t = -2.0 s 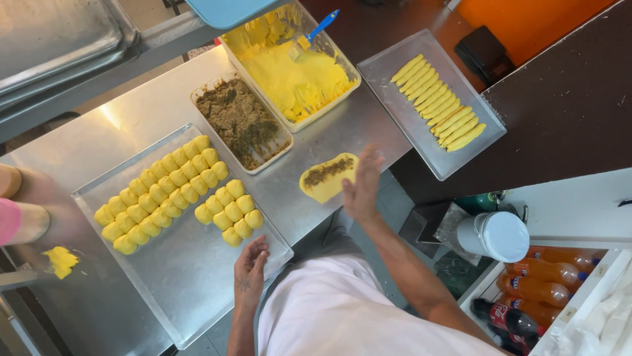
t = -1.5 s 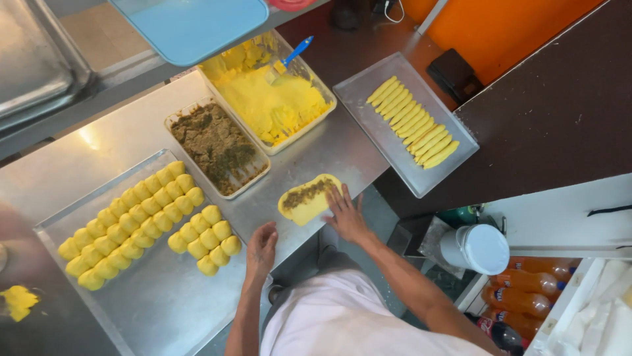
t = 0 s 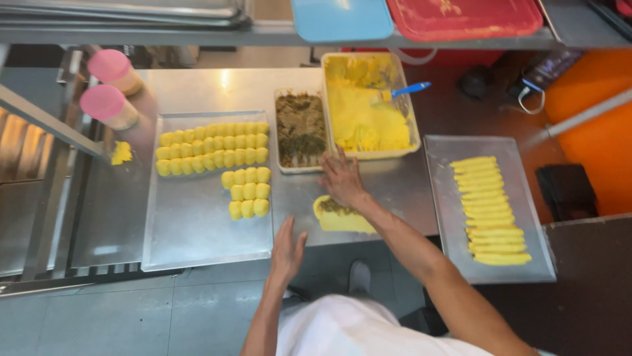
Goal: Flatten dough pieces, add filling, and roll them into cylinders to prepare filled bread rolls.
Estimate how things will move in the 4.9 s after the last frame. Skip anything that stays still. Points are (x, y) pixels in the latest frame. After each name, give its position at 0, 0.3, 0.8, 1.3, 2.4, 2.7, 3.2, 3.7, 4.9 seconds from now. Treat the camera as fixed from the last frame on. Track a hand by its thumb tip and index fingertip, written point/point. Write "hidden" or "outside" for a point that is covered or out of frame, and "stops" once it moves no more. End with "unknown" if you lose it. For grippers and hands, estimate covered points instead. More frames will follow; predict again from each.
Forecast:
yellow dough piece with filling: (344, 215) (354, 213) (359, 214) (348, 221) (369, 237) (452, 228) (497, 217) (500, 223) (500, 223)
yellow dough piece: (228, 180) (228, 180) (228, 180) (228, 180) (228, 180) (228, 180) (228, 180) (228, 180) (281, 174)
left hand: (305, 233)/(292, 218) (337, 202)/(317, 184) (348, 216)/(327, 199) (349, 240)/(330, 218) (356, 248)/(354, 241) (436, 236)/(437, 229) (478, 225)/(476, 217) (460, 224)/(462, 214) (285, 177)/(276, 166)
right hand: (322, 179)/(319, 160) (383, 189)/(383, 173) (408, 201)/(402, 193) (346, 223)/(340, 208) (381, 234)/(375, 230) (457, 228)/(453, 216) (507, 219)/(506, 207) (471, 191)/(471, 171) (396, 153)/(394, 143)

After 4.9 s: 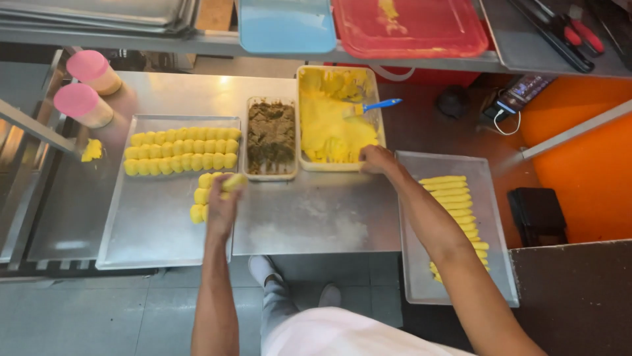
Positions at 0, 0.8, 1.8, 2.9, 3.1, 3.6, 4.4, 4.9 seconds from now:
yellow dough piece: (233, 183) (322, 228) (330, 228) (302, 225) (311, 227) (305, 229) (315, 227) (307, 229)
left hand: (239, 186)/(232, 175) (321, 223)/(321, 221) (325, 227)/(321, 218) (272, 227)/(271, 221) (287, 229)/(279, 224) (287, 229)/(284, 224) (311, 222)/(310, 210) (301, 217)/(294, 214)
right hand: (360, 170)/(360, 160) (316, 248)/(319, 232) (340, 248)/(341, 230) (302, 246)/(305, 226) (329, 248)/(340, 229) (304, 242)/(323, 227) (337, 256)/(341, 233) (303, 219)/(316, 214)

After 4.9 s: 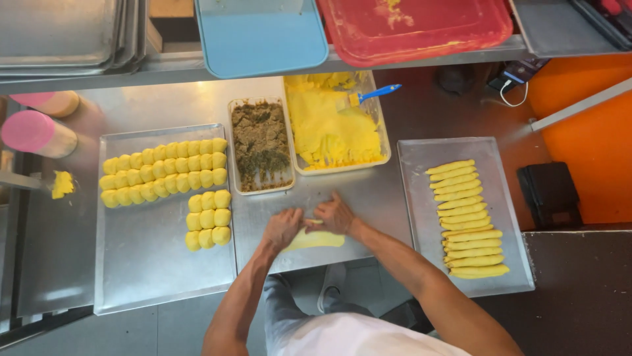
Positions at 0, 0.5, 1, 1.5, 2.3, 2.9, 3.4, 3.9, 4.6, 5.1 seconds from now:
yellow dough piece: (314, 236) (312, 229) (296, 231) (311, 227) stops
left hand: (305, 221)/(297, 218) (292, 202)/(280, 200) (278, 199)/(272, 193) (285, 198)/(280, 194) (260, 274)/(257, 260) (252, 258)/(254, 244) (237, 244)/(241, 231) (267, 266)/(268, 252) (238, 231)/(242, 219) (231, 216)/(237, 205)
right hand: (307, 225)/(321, 218) (296, 204)/(305, 188) (253, 179)/(252, 172) (242, 171)/(237, 181) (313, 238)/(298, 219) (306, 243)/(291, 232) (323, 246)/(313, 230) (324, 251)/(323, 225) (272, 251)/(285, 229) (259, 246)/(277, 226)

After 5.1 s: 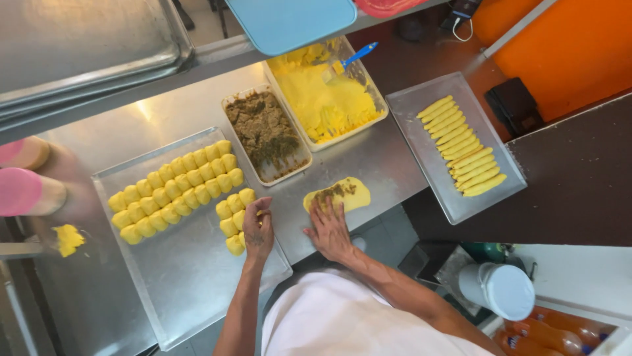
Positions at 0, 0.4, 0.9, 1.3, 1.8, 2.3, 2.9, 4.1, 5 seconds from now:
left hand: (265, 211)/(268, 199) (277, 217)/(280, 206) (293, 238)/(292, 225) (283, 224)/(285, 212) (251, 241)/(252, 228) (318, 248)/(317, 234) (306, 237)/(306, 225) (266, 249)/(269, 236) (296, 247)/(301, 234)
right hand: (302, 230)/(310, 208) (319, 217)/(325, 191) (322, 237)/(318, 210) (305, 184)/(292, 168) (300, 171)/(296, 170) (340, 224)/(341, 194) (357, 218)/(353, 198) (310, 231)/(317, 211) (307, 234)/(309, 212)

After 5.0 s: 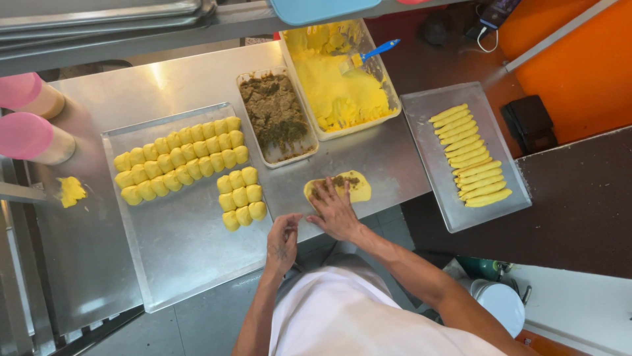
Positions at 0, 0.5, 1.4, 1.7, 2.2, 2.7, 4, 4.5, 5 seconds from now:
yellow dough piece: (338, 189) (340, 189) (341, 200) (341, 200) (341, 200) (341, 200) (347, 190) (359, 186) (363, 191)
left hand: (293, 229)/(300, 217) (298, 231)/(304, 218) (272, 233)/(276, 223) (274, 230)/(277, 222) (268, 237)/(270, 225) (266, 232)/(267, 221) (325, 190)/(305, 175) (328, 188)/(306, 180) (341, 205)/(317, 192)
right hand: (306, 219)/(310, 198) (321, 214)/(324, 189) (322, 165)/(303, 165) (283, 178)/(283, 157) (311, 175)/(314, 163) (307, 194)/(295, 173) (379, 163)/(369, 145) (399, 161)/(390, 151) (351, 163)/(339, 154)

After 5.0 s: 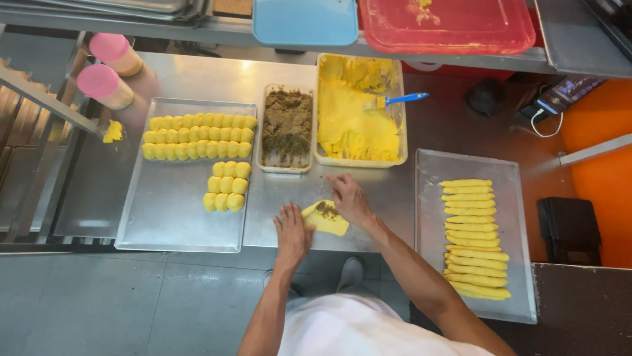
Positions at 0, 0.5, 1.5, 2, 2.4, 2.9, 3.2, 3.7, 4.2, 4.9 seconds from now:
yellow dough piece: (324, 218) (335, 215) (338, 238) (445, 244) (468, 241) (473, 231) stops
left hand: (313, 228)/(297, 207) (320, 243)/(304, 222) (324, 263)/(319, 242) (428, 247)/(428, 238) (449, 243)/(447, 234) (291, 245)/(292, 235) (169, 225)/(171, 218) (197, 220)/(202, 209) (186, 219)/(194, 210) (196, 219)/(202, 208)
right hand: (334, 191)/(326, 178) (321, 236)/(307, 217) (360, 237)/(350, 228) (455, 243)/(456, 229) (485, 241)/(488, 233) (344, 188)/(341, 171) (321, 189)/(320, 173) (292, 193)/(291, 174) (288, 183)/(290, 172) (268, 184)/(269, 185)

